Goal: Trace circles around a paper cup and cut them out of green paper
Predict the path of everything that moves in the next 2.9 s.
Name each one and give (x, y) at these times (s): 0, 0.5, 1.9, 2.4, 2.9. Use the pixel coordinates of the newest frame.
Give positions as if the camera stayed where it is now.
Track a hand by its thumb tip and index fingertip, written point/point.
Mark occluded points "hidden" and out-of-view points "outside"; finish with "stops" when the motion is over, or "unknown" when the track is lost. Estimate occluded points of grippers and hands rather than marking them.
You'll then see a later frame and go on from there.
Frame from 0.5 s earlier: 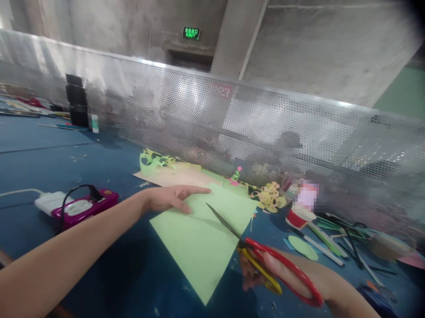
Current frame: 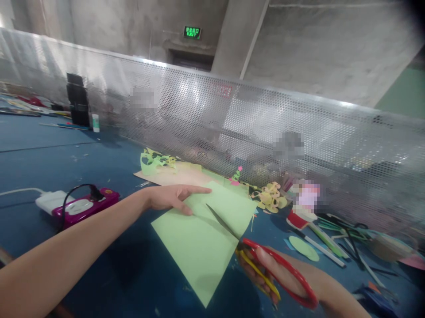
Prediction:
light green paper sheet: (204, 235) (204, 234) (210, 244) (210, 243) (204, 245)
left hand: (192, 216)/(212, 192) (192, 215)/(211, 191) (197, 231)/(219, 198) (196, 230)/(219, 198) (197, 225)/(216, 198)
right hand: (252, 246)/(261, 283) (248, 247)/(258, 277) (247, 257)/(253, 283) (247, 252)/(259, 273) (250, 259)/(257, 292)

